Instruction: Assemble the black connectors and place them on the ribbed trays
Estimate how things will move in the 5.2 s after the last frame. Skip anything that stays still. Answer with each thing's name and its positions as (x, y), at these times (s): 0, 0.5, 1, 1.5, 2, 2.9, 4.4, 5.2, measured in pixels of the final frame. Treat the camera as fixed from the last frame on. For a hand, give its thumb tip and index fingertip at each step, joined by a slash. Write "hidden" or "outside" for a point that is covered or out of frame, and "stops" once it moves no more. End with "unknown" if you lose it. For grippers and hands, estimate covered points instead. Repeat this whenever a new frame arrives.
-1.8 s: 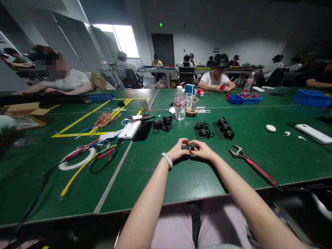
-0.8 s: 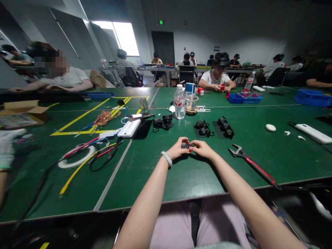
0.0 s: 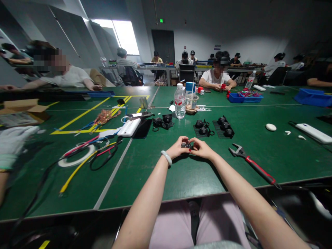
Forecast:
left hand: (190, 151)/(189, 140) (189, 148)/(187, 137) (151, 128)/(147, 123) (151, 125)/(144, 122) (171, 127)/(166, 118) (190, 157)/(187, 137) stops

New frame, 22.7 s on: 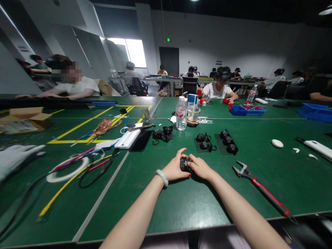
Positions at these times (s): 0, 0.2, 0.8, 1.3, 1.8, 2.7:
black connector: (185, 165) (185, 164) (185, 164) (184, 161) (188, 155) (181, 166)
left hand: (190, 175)/(188, 149) (189, 173)/(188, 150) (189, 174)/(189, 152) (189, 170)/(187, 151) (192, 163)/(191, 147) (183, 175)/(184, 156)
right hand: (189, 163)/(188, 163) (190, 163)/(188, 163) (189, 162)/(187, 163) (188, 159)/(187, 159) (192, 154)/(189, 155) (186, 168)/(185, 164)

